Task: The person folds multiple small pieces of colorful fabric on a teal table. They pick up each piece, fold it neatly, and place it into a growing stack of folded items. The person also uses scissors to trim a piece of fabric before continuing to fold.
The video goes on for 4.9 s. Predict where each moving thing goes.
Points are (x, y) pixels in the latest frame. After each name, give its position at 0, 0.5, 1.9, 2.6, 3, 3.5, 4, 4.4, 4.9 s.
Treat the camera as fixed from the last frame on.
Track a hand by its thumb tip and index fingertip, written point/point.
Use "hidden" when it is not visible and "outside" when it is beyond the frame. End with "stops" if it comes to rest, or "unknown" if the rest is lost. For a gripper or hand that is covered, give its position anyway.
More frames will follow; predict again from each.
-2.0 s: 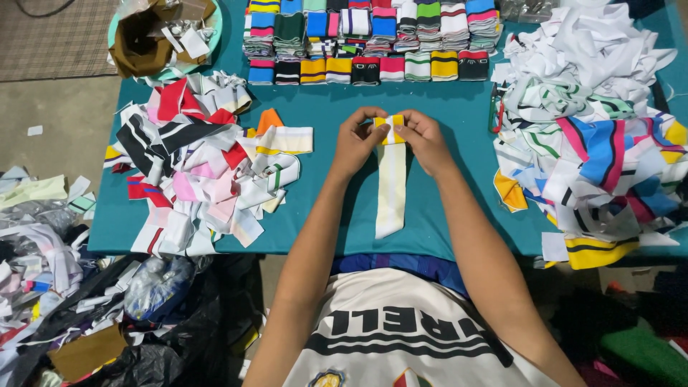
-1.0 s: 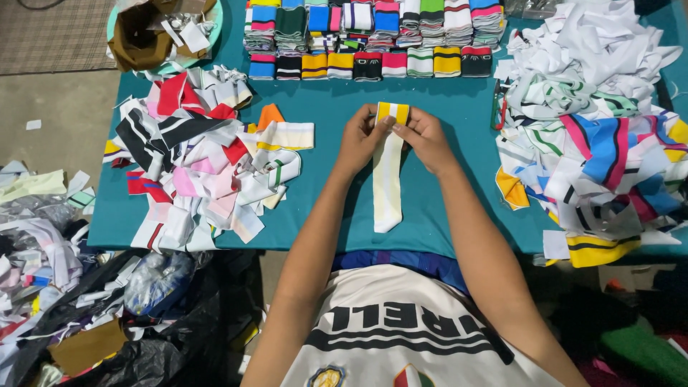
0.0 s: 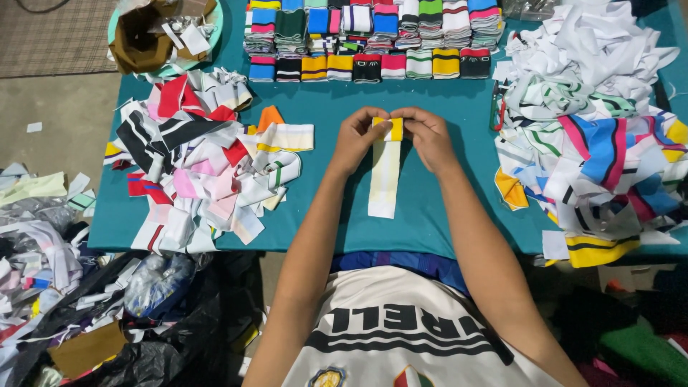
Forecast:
yellow and white striped fabric strip: (385, 161) (386, 158) (380, 118) (398, 127) (391, 127) (386, 143) (388, 141) (390, 132) (396, 132)
left hand: (387, 124)/(389, 115) (391, 123)/(389, 108) (372, 111)/(374, 100) (391, 119)/(395, 118) (390, 120)/(389, 118) (370, 111)/(383, 116) (393, 124)/(385, 105) (391, 122)/(388, 120) (374, 121)/(388, 120)

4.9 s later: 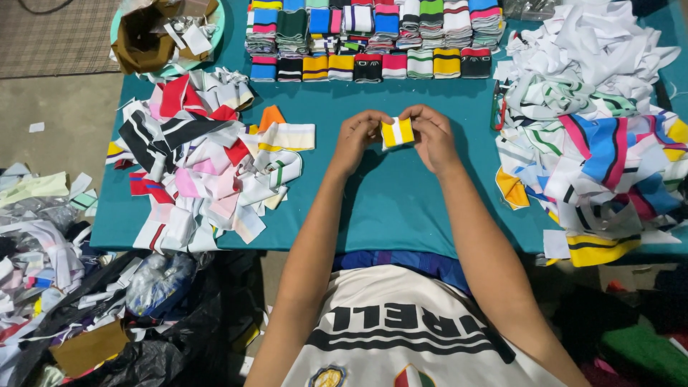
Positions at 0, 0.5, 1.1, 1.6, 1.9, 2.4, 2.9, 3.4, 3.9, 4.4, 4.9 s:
yellow and white striped fabric strip: (397, 132) (390, 131) (388, 118) (387, 128) (388, 130) (380, 124) (364, 113) (390, 66) stops
left hand: (375, 121)/(389, 120) (385, 124)/(385, 110) (392, 123)/(390, 118) (385, 124)/(381, 104) (392, 128)/(390, 97) (381, 119)/(367, 95) (360, 107)/(347, 93) (350, 106)/(350, 96) (349, 107)/(350, 98) (353, 105)/(352, 98) (356, 106)/(354, 100)
right hand: (413, 121)/(404, 118) (408, 118)/(399, 106) (393, 125)/(391, 120) (410, 118)/(397, 114) (392, 126)/(392, 114) (395, 128)/(393, 117) (377, 144)/(367, 118) (386, 100)/(395, 61) (389, 96)/(397, 67) (392, 100)/(381, 79) (393, 102)/(385, 81)

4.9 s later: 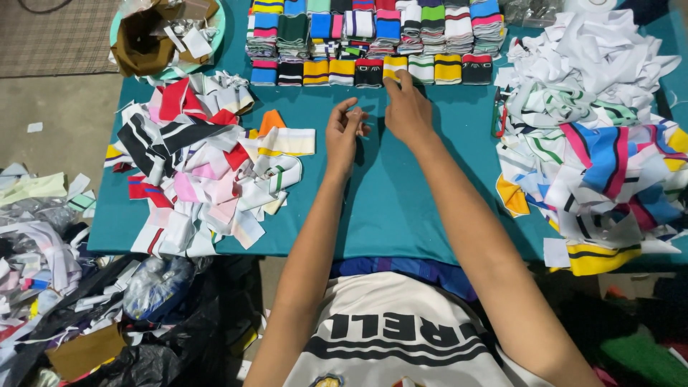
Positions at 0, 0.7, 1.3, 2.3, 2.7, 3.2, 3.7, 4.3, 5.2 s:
yellow and white fabric strip with purple stripe: (285, 142) (291, 139) (381, 132) (335, 134) (430, 113) (375, 138) (373, 131) (390, 120) (398, 111)
left hand: (357, 107)/(356, 100) (291, 140)/(285, 135) (386, 140)/(390, 120) (385, 134)/(390, 105) (367, 119)/(372, 105) (339, 102)/(368, 90) (368, 108)/(396, 95) (305, 107)/(307, 115) (274, 104)/(281, 104)
right hand: (394, 103)/(386, 82) (397, 127)/(397, 120) (434, 112)/(426, 106) (431, 110)/(424, 106) (489, 107)/(491, 98) (413, 125)/(412, 102) (376, 153)/(382, 149) (454, 103)/(459, 101) (518, 95)/(527, 88)

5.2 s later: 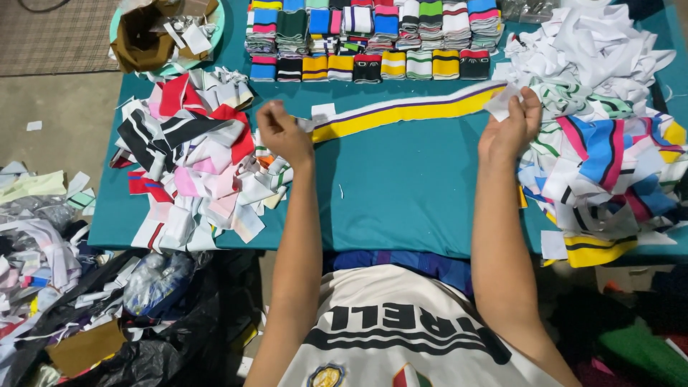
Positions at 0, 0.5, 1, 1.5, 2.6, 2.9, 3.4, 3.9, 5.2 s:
yellow and white fabric strip with purple stripe: (398, 112) (392, 123) (411, 137) (403, 188) (395, 178) (396, 181) (395, 178) (389, 173) (386, 166)
red-handled thread snips: (500, 112) (500, 112) (500, 112) (500, 112) (500, 112) (500, 112) (500, 112) (498, 100) (430, 128)
left hand: (274, 104)/(281, 105) (408, 154)/(406, 127) (411, 156)/(405, 160) (433, 139)/(427, 111) (391, 123)/(402, 117) (402, 124)/(407, 121) (398, 128)/(397, 126) (394, 133)/(405, 110) (400, 130)/(398, 100)
right hand: (517, 97)/(526, 89) (418, 148)/(409, 143) (448, 108)/(465, 98) (440, 111)/(455, 93) (411, 126)/(413, 122) (422, 119)/(414, 123) (414, 120)/(411, 119) (474, 115)/(490, 101) (419, 118)/(412, 120)

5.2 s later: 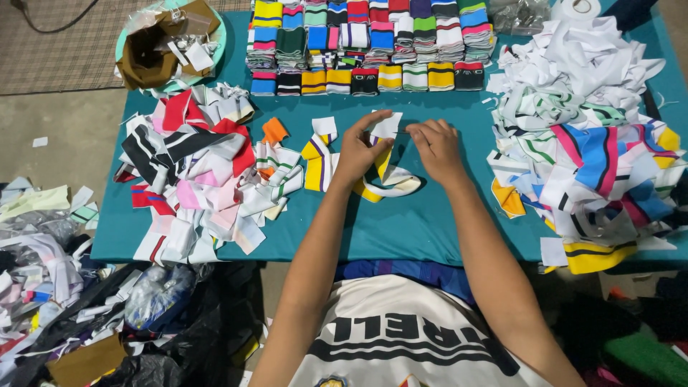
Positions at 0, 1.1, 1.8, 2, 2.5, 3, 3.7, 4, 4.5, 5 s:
left hand: (395, 140)/(391, 111) (396, 143)/(394, 111) (399, 144)/(395, 112) (398, 142)/(394, 111) (399, 144)/(395, 111) (400, 145)/(398, 112) (402, 146)/(401, 113) stops
right hand: (412, 127)/(406, 129) (411, 124)/(406, 131) (410, 123)/(405, 131) (411, 122)/(406, 131) (412, 122)/(406, 131) (405, 124)/(403, 132) (406, 123)/(405, 140) (404, 123)/(410, 144) stops

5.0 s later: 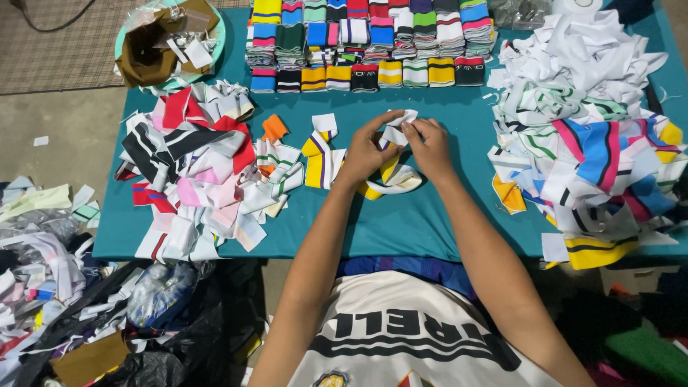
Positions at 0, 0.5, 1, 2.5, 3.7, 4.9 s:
yellow and white fabric strip with purple stripe: (385, 173) (386, 172) (385, 174) (419, 149) (401, 133) (398, 126)
left hand: (403, 147)/(402, 110) (403, 150)/(402, 114) (399, 145)/(399, 114) (426, 143)/(410, 153) (327, 153)/(331, 138) (387, 153)/(375, 137)
right hand: (403, 120)/(412, 143) (408, 121)/(413, 143) (411, 130)/(406, 108) (449, 104)/(407, 105) (501, 106)/(495, 91) (402, 132)/(388, 112)

